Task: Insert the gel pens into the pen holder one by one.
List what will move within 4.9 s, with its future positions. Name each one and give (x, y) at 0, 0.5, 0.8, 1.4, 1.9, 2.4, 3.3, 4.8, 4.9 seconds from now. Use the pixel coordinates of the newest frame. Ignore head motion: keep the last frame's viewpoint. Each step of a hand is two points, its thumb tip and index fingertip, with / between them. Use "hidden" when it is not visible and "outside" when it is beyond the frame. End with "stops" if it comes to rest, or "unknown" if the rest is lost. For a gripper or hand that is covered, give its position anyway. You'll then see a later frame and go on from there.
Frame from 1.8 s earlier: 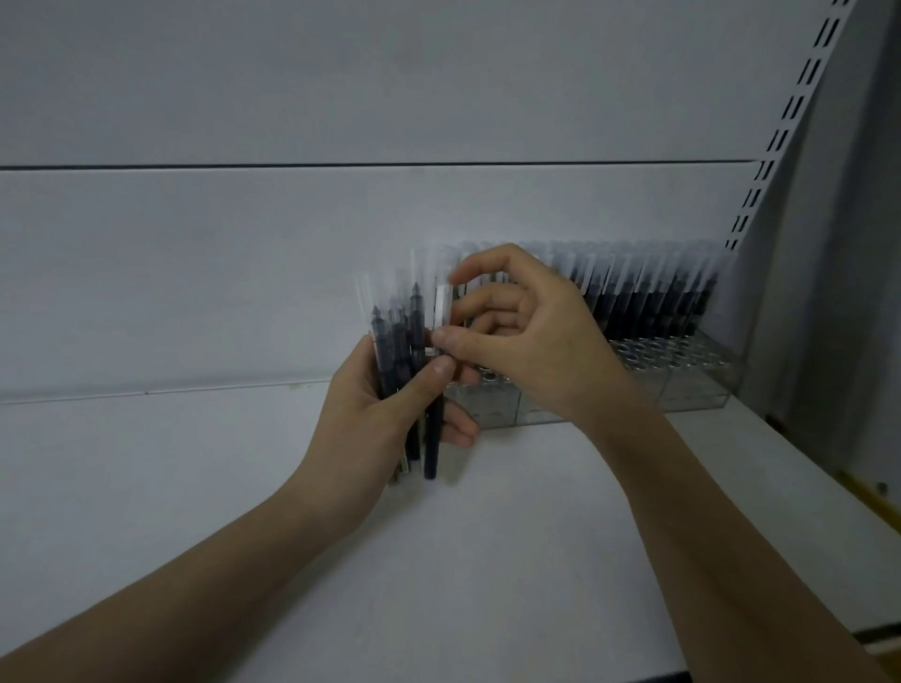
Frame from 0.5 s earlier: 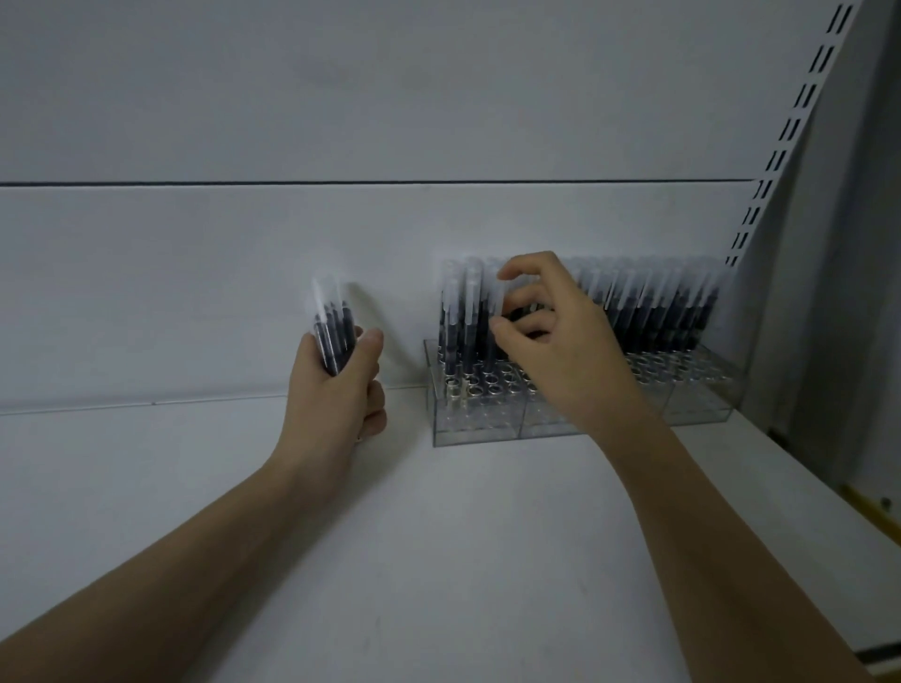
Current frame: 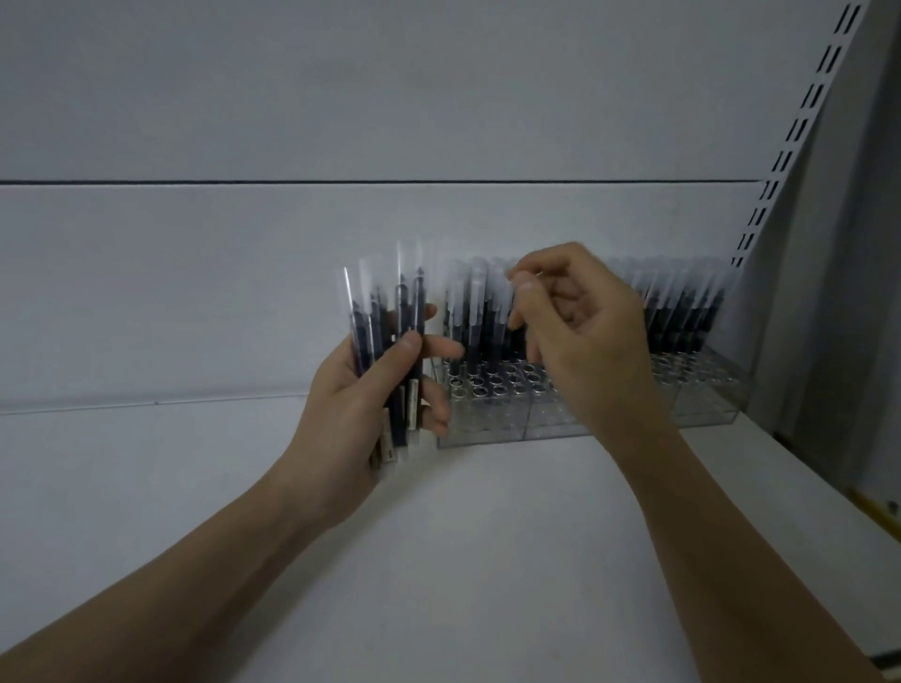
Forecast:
bunch of black gel pens: (386, 359) (425, 379) (421, 381) (450, 402) (450, 393) (449, 391) (417, 315) (489, 356) (489, 357)
black gel pen with clear cap: (417, 345) (468, 358) (505, 317) (544, 293) (517, 332) hidden hidden hidden hidden
black gel pen with clear cap: hidden hidden hidden hidden (472, 382) (476, 375) (578, 271) hidden hidden
black gel pen with clear cap: hidden hidden hidden hidden hidden hidden (431, 285) (520, 339) (528, 334)
left hand: (417, 338)/(440, 318) (455, 373)/(488, 362) (448, 372)/(470, 361) (484, 402)/(493, 393) (478, 412)/(500, 390) (480, 399)/(509, 374) (450, 297)/(468, 269) (534, 360)/(551, 348) (535, 360)/(556, 348)
right hand: (519, 275)/(516, 276) (470, 310)/(473, 309) (539, 259)/(526, 250) (554, 268)/(564, 235) (511, 330)/(518, 317) (503, 305)/(493, 307) (580, 257)/(589, 247) (529, 307)/(531, 284) (541, 299)/(535, 277)

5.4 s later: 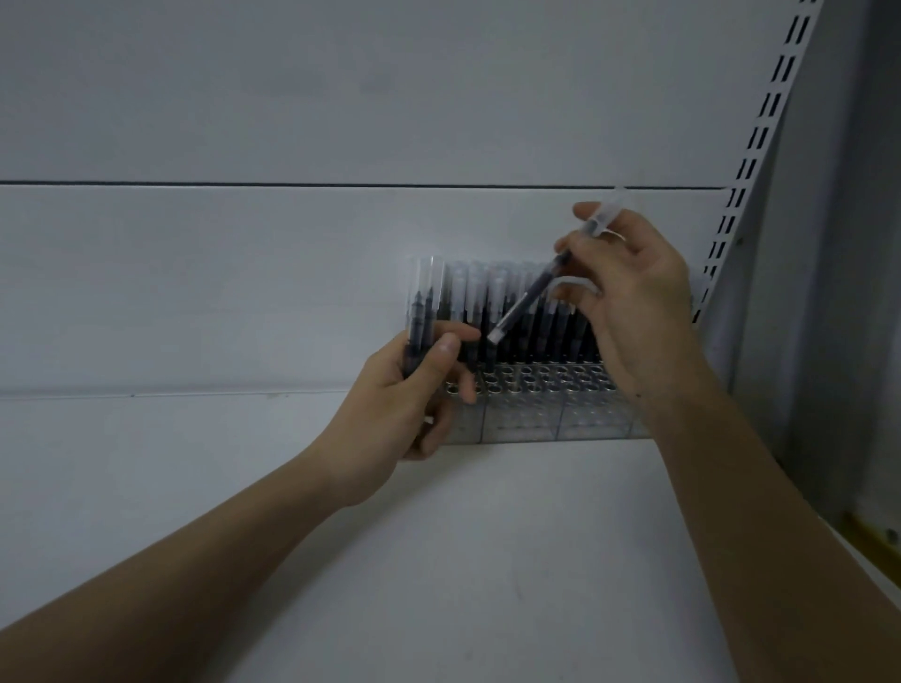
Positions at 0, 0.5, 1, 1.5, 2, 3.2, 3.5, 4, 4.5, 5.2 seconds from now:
black gel pen with clear cap: (553, 270) (530, 299) (511, 329) (511, 334) hidden hidden hidden hidden hidden hidden
black gel pen with clear cap: (428, 341) (415, 336) (426, 336) (446, 341) (518, 284) (530, 330) stops
black gel pen with clear cap: hidden (399, 338) (402, 341) (420, 346) (430, 354) (430, 347) (433, 348) (491, 302) (575, 290) (552, 317)
left hand: (452, 337)/(479, 336) (431, 333)/(443, 345) (437, 330)/(467, 315) (455, 342)/(482, 334) (464, 349)/(492, 340) (436, 330)/(460, 349) (442, 335)/(460, 358) (472, 352)/(490, 342) (452, 416)/(485, 383) (451, 414)/(485, 382)
right hand: (570, 241)/(567, 217) (532, 267)/(530, 251) (499, 328)/(514, 307) (494, 270)/(500, 261) (537, 245)/(551, 215) (524, 323)/(533, 299) (534, 258)/(559, 237) (512, 256)/(522, 219) (596, 232)/(605, 204) (550, 284)/(553, 259)

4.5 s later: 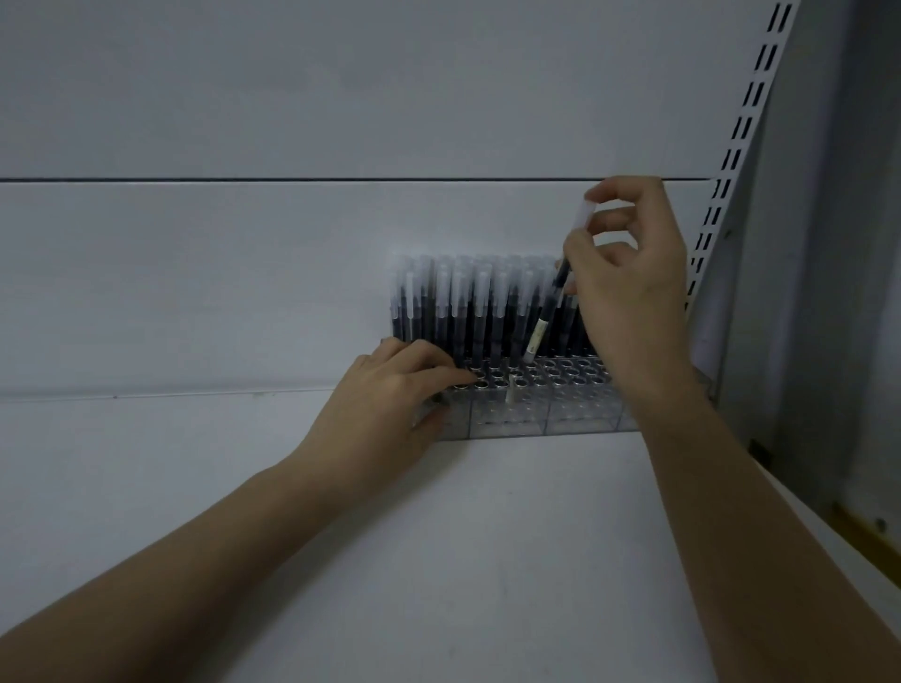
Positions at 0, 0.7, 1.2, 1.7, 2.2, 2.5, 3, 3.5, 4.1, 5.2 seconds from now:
black gel pen with clear cap: (559, 282) (537, 310) (530, 329) hidden hidden hidden hidden hidden hidden hidden
left hand: (439, 412)/(472, 378) (438, 410)/(472, 377) (451, 401)/(469, 375) (347, 370)/(341, 344) outside unknown
right hand: (579, 223)/(588, 195) (536, 277)/(537, 252) (532, 260)/(534, 254) (393, 342)/(397, 326) outside unknown

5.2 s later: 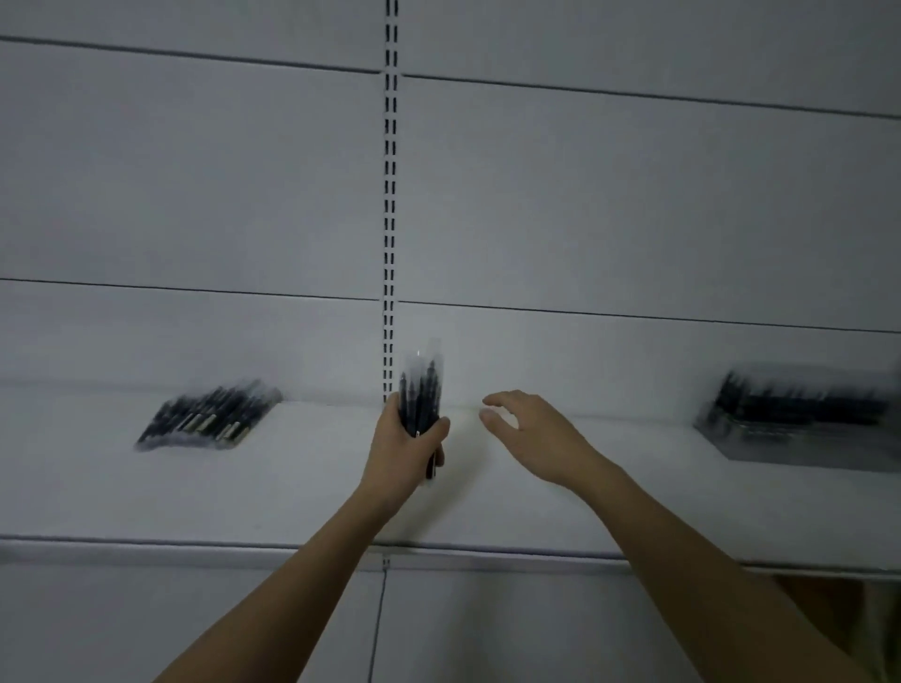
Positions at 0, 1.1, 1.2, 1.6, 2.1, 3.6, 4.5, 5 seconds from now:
thick bunch of black gel pens: (421, 408) outside (884, 485) (842, 454) (780, 450) (803, 458) (784, 453) (790, 453)
black gel pen with clear cap: hidden hidden hidden (897, 445) (884, 388) hidden hidden hidden
black gel pen with clear cap: hidden hidden hidden hidden hidden (850, 461) (880, 417) (862, 398)
left hand: (443, 421)/(430, 413) outside outside outside/(880, 461) (841, 454)/(817, 456) (860, 463)/(851, 459) (846, 462)/(826, 457) (852, 461)/(827, 452)
right hand: (482, 407)/(482, 398) outside outside outside/(894, 432) (885, 372)/(891, 362) (848, 436)/(843, 435) (891, 403)/(893, 393) (861, 384)/(869, 376)

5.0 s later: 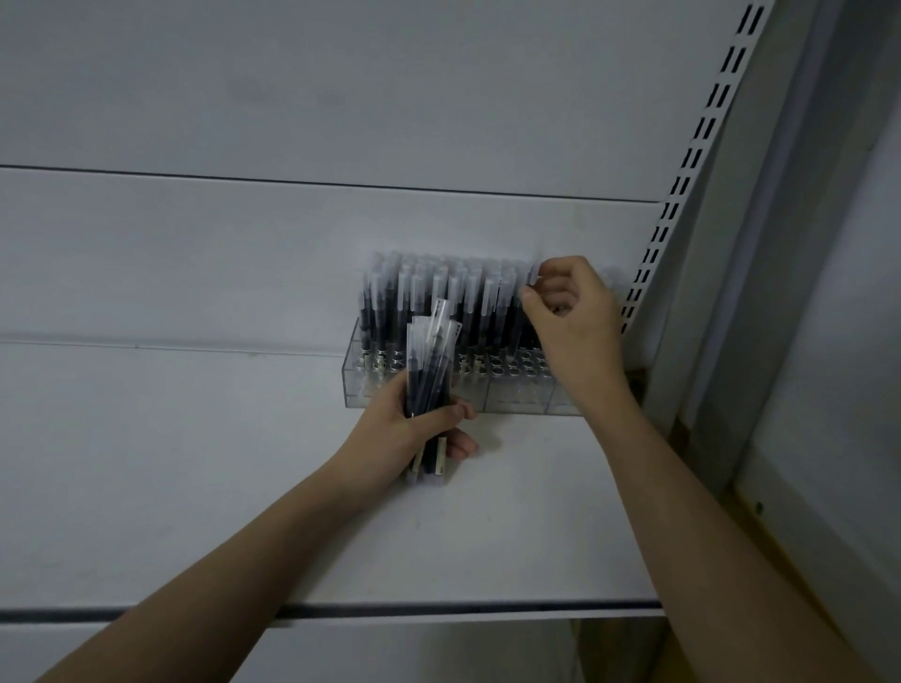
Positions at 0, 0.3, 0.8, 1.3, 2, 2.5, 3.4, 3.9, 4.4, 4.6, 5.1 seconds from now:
thick bunch of black gel pens: (429, 391) (431, 389) (431, 386) (436, 399) (445, 406) (435, 395) (457, 410) (463, 423) (449, 414) (449, 413) (434, 406)
black gel pen with clear cap: hidden hidden (447, 376) (464, 384) (499, 370) (554, 302) hidden hidden hidden hidden hidden
black gel pen with clear cap: hidden hidden hidden hidden hidden hidden hidden (478, 429) (488, 419) (487, 417) (564, 315)
left hand: (463, 410)/(449, 393) (460, 408)/(451, 393) (462, 404)/(461, 398) (471, 416)/(475, 427) (466, 422)/(470, 408) (456, 409)/(453, 393) (483, 421)/(479, 396) (489, 444)/(482, 410) (481, 434)/(476, 410) (479, 431)/(477, 408) (459, 428)/(450, 406)
right hand: (525, 285)/(538, 271) (512, 318)/(525, 310) (504, 358)/(498, 356) (480, 379)/(475, 378) (512, 358)/(512, 347) (567, 274)/(575, 257) (510, 385)/(499, 383) (490, 399)/(486, 408) (490, 398)/(487, 391) (488, 400)/(492, 383) (565, 298)/(571, 298)

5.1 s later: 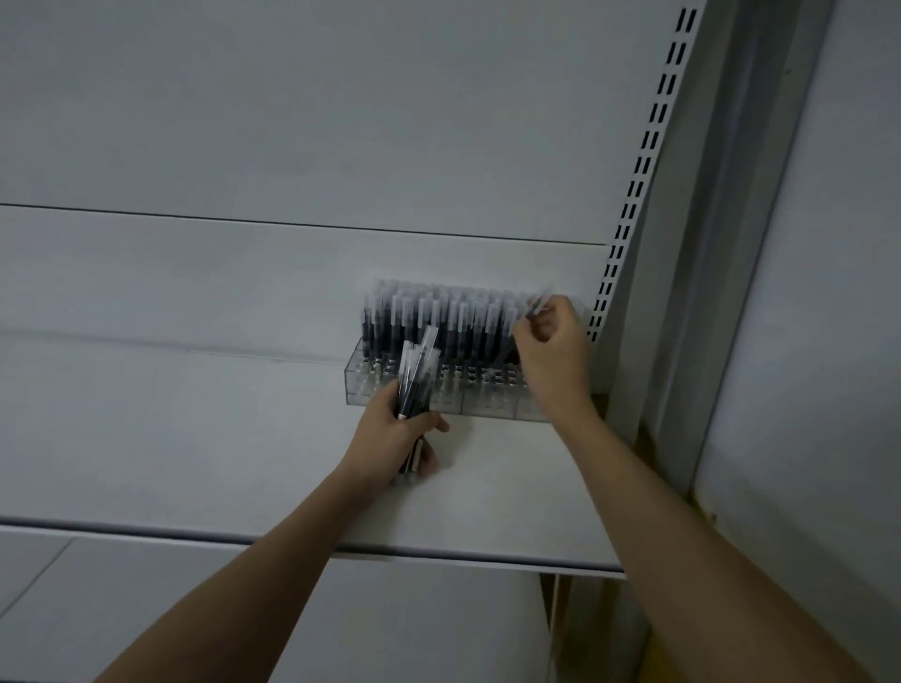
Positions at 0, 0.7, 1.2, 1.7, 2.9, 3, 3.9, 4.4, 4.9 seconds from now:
thick bunch of black gel pens: (414, 401) (413, 401) (473, 405) (471, 407) (463, 401) (464, 401) (477, 408) stops
black gel pen with clear cap: hidden hidden hidden (507, 406) (539, 331) (531, 341) hidden hidden hidden
black gel pen with clear cap: hidden hidden hidden hidden hidden hidden (493, 410) (502, 416) (511, 418)
left hand: (433, 420)/(427, 402) (435, 415)/(429, 403) (495, 415)/(489, 408) (498, 417)/(496, 407) (483, 412)/(478, 401) (483, 412)/(478, 401) (506, 429)/(502, 409) (497, 410)/(500, 401) (502, 424)/(501, 406)
right hand: (520, 318)/(525, 318) (518, 366)/(523, 352) (514, 394)/(498, 406) (518, 393)/(508, 391) (538, 315)/(538, 319) (531, 330)/(536, 343) (494, 398)/(494, 396) (510, 397)/(501, 403) (529, 394)/(509, 382)

